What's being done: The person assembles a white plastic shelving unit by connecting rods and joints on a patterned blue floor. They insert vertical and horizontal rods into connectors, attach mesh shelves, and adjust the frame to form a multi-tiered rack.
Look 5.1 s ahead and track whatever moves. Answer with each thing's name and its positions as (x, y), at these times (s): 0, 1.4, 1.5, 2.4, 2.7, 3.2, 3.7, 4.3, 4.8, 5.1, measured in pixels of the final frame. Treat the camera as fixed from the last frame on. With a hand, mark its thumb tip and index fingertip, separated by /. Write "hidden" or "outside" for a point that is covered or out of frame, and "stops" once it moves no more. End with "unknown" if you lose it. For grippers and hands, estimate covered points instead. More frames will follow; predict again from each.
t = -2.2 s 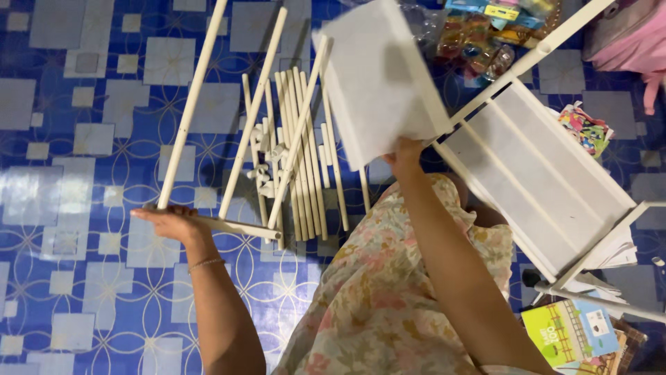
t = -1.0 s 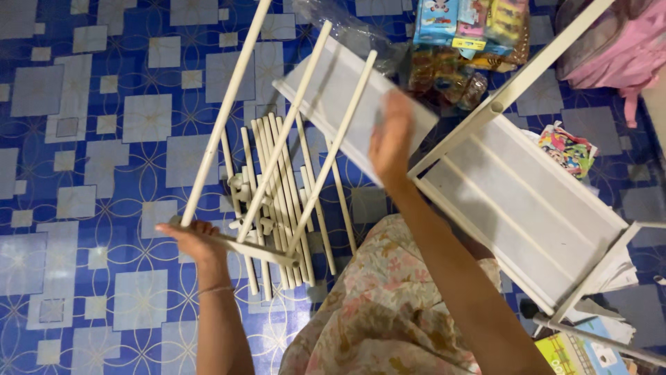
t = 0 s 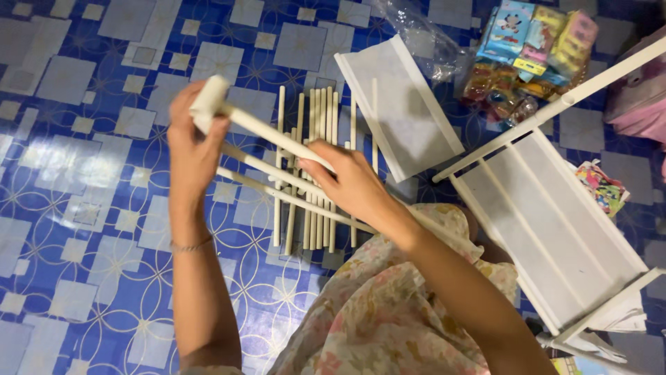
white plastic side bracket: (206, 120) (361, 186) (359, 189) (279, 202) (250, 220) (205, 228) (218, 225) (265, 220) (202, 198) (228, 144)
white rod: (307, 154) (443, 234) (449, 249) (496, 240) (519, 189) (430, 162) (385, 121) (360, 174) stops
white rod: (297, 181) (440, 298) (439, 296) (393, 232) (362, 169) (251, 116) (229, 110) (308, 112) (351, 168) (375, 190)
white rod: (302, 203) (417, 310) (416, 310) (397, 275) (387, 209) (308, 127) (291, 118) (362, 127) (362, 217) (340, 229)
left hand: (225, 116)/(218, 89) (403, 156)/(393, 153) (401, 163)/(390, 162) (278, 127)/(287, 153) (199, 161)/(226, 181) (112, 219)/(151, 220) (127, 234)/(166, 225) (186, 201)/(218, 205) (145, 111)/(184, 139) (237, 125)/(251, 144)
right hand: (304, 164)/(304, 158) (438, 228)/(437, 249) (438, 226)/(437, 250) (490, 186)/(469, 191) (529, 139)/(522, 126) (443, 129)/(442, 120) (385, 89)/(406, 68) (400, 146)/(410, 121) (310, 180)/(300, 164) (329, 183)/(330, 171)

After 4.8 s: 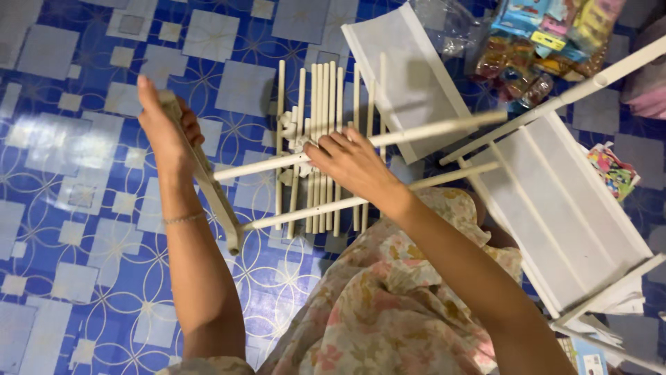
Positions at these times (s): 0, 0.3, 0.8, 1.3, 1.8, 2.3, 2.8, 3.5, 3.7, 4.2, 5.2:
white plastic side bracket: (203, 175) (230, 118) (222, 82) (232, 127) (249, 142) (231, 147) (306, 84) (297, 55) (306, 71) (319, 129) (352, 156)
white rod: (359, 146) (386, 169) (393, 171) (428, 157) (401, 146) (334, 168) (334, 168) (334, 168) (334, 168) (334, 168) hidden
white rod: (369, 197) (348, 209) (325, 216) (334, 273) (355, 282) (344, 268) (422, 208) (436, 239) (476, 214) (402, 114) (362, 148)
left hand: (139, 80)/(181, 112) (239, 97)/(253, 119) (204, 80)/(222, 121) (224, 115)/(236, 152) (242, 132)/(253, 168) (221, 132)/(238, 166) (303, 66)/(313, 98) (315, 97)/(316, 107) (308, 102)/(321, 131) (323, 144)/(337, 166) (360, 183)/(345, 173)
right hand: (316, 158)/(306, 140) (336, 162)/(337, 148) (400, 178)/(390, 183) (428, 126)/(404, 121) (399, 129)/(390, 118) (345, 146)/(352, 120) (380, 201)/(383, 190) (433, 241)/(415, 243) (487, 196)/(459, 202) (396, 110)/(400, 92) (397, 169)/(412, 144)

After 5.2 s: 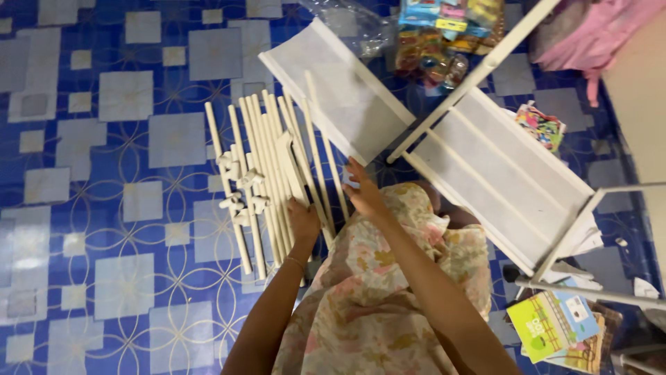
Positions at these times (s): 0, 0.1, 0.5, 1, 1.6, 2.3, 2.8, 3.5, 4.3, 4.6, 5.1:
white plastic side bracket: (299, 182) (299, 182) (281, 180) stops
white plastic side bracket: (526, 26) (526, 26) (526, 26) (533, 6) outside (505, 24) (492, 47) outside (410, 110) (334, 173) (270, 195)
white upright tube: (437, 112) (437, 112) (437, 112) (448, 83) (442, 93) (418, 115) (424, 129) stops
white upright tube: hidden hidden (501, 63) hidden hidden (518, 28) (523, 23) (521, 14) (507, 37) stops
left hand: (313, 206)/(297, 200) (316, 206)/(295, 194) (388, 154)/(371, 126) (457, 86)/(454, 71) (451, 91)/(442, 83) (435, 82)/(450, 65) outside/(542, 16) outside (398, 42)/(438, 56) (327, 174)/(342, 171) (271, 199)/(271, 203)
right hand: (344, 185)/(352, 158) (359, 182)/(365, 159) (471, 117)/(497, 96) (483, 29)/(474, 42) outside/(498, 8) (521, 54)/(511, 54) outside/(532, 6) outside/(519, 1) (396, 166)/(392, 156) (334, 208)/(332, 202) (325, 230)/(333, 206)

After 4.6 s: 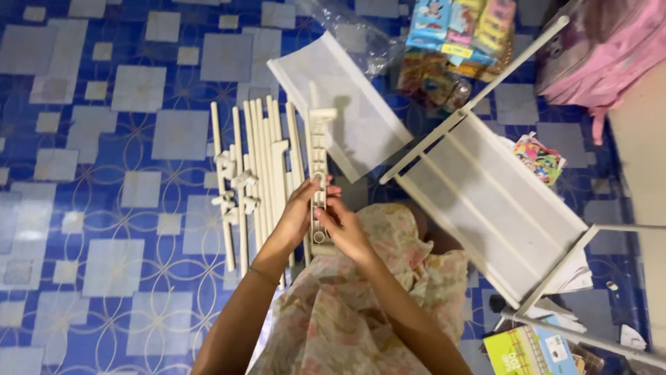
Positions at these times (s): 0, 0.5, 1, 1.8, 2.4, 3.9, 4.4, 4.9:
white plastic side bracket: (321, 179) (268, 193) (252, 194) (253, 187) stops
white upright tube: (419, 149) (419, 149) (419, 149) (416, 120) (426, 127) (417, 124) (475, 56) (351, 131)
left hand: (314, 179)/(329, 178) (262, 199)/(262, 202) (260, 210)/(244, 194) (385, 172)/(380, 153) (390, 169)/(386, 158) (385, 167)/(383, 156) (388, 169)/(382, 157) (334, 164)/(343, 167)
right hand: (318, 212)/(318, 207) (309, 234)/(320, 211) (336, 231)/(345, 211) (396, 137)/(414, 124) (399, 126)/(402, 147) (399, 123)/(393, 142) (466, 44)/(458, 71) (340, 139)/(338, 147)

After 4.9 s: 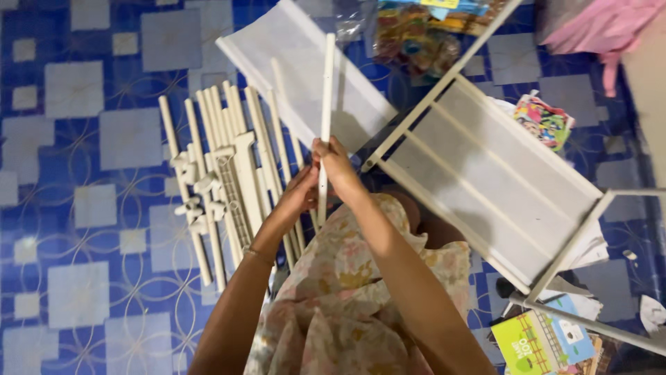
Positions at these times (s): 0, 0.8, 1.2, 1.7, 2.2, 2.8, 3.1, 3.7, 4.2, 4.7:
white upright tube: (326, 130) (262, 187) (262, 183) (271, 173) hidden hidden hidden hidden hidden hidden
white upright tube: (487, 34) (487, 34) (487, 34) (487, 34) (483, 19) (491, 23) (488, 15) (484, 27) outside (502, 18)
left hand: (311, 170)/(323, 170) (274, 223)/(263, 214) (280, 217)/(265, 201) (394, 129)/(390, 106) (447, 78)/(435, 66) (447, 80)/(443, 64) (446, 81)/(442, 67) (446, 82)/(441, 70) (442, 85)/(437, 75) (413, 81)/(428, 84)
right hand: (315, 140)/(315, 148) (275, 220)/(271, 195) (278, 213)/(274, 190) (460, 98)/(468, 86) (469, 32)/(487, 19) (477, 14)/(470, 37) (476, 10)/(473, 24) (478, 14)/(470, 39) outside (490, 4)/(489, 36)

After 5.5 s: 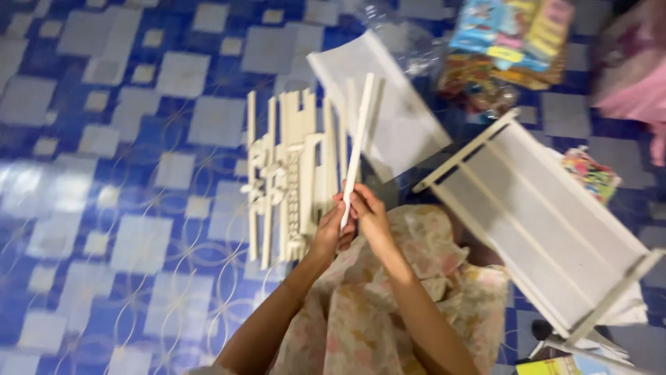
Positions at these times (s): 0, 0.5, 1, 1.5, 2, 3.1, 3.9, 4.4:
white upright tube: (357, 151) (291, 179) (295, 177) (301, 175) (313, 173) hidden hidden hidden
white upright tube: (593, 359) (593, 359) (593, 359) (593, 359) (593, 359) (593, 359) outside outside
left hand: (338, 203)/(349, 218) (293, 223)/(302, 228) (302, 228)/(290, 210) (306, 225)/(295, 206) (318, 224)/(320, 204) (582, 350)/(610, 325) (559, 342)/(594, 343) (554, 338)/(592, 340)
right hand: (352, 193)/(345, 185) (302, 227)/(300, 202) (312, 240)/(301, 213) (312, 236)/(309, 205) (319, 220)/(323, 198) outside (618, 353)/(596, 350) outside

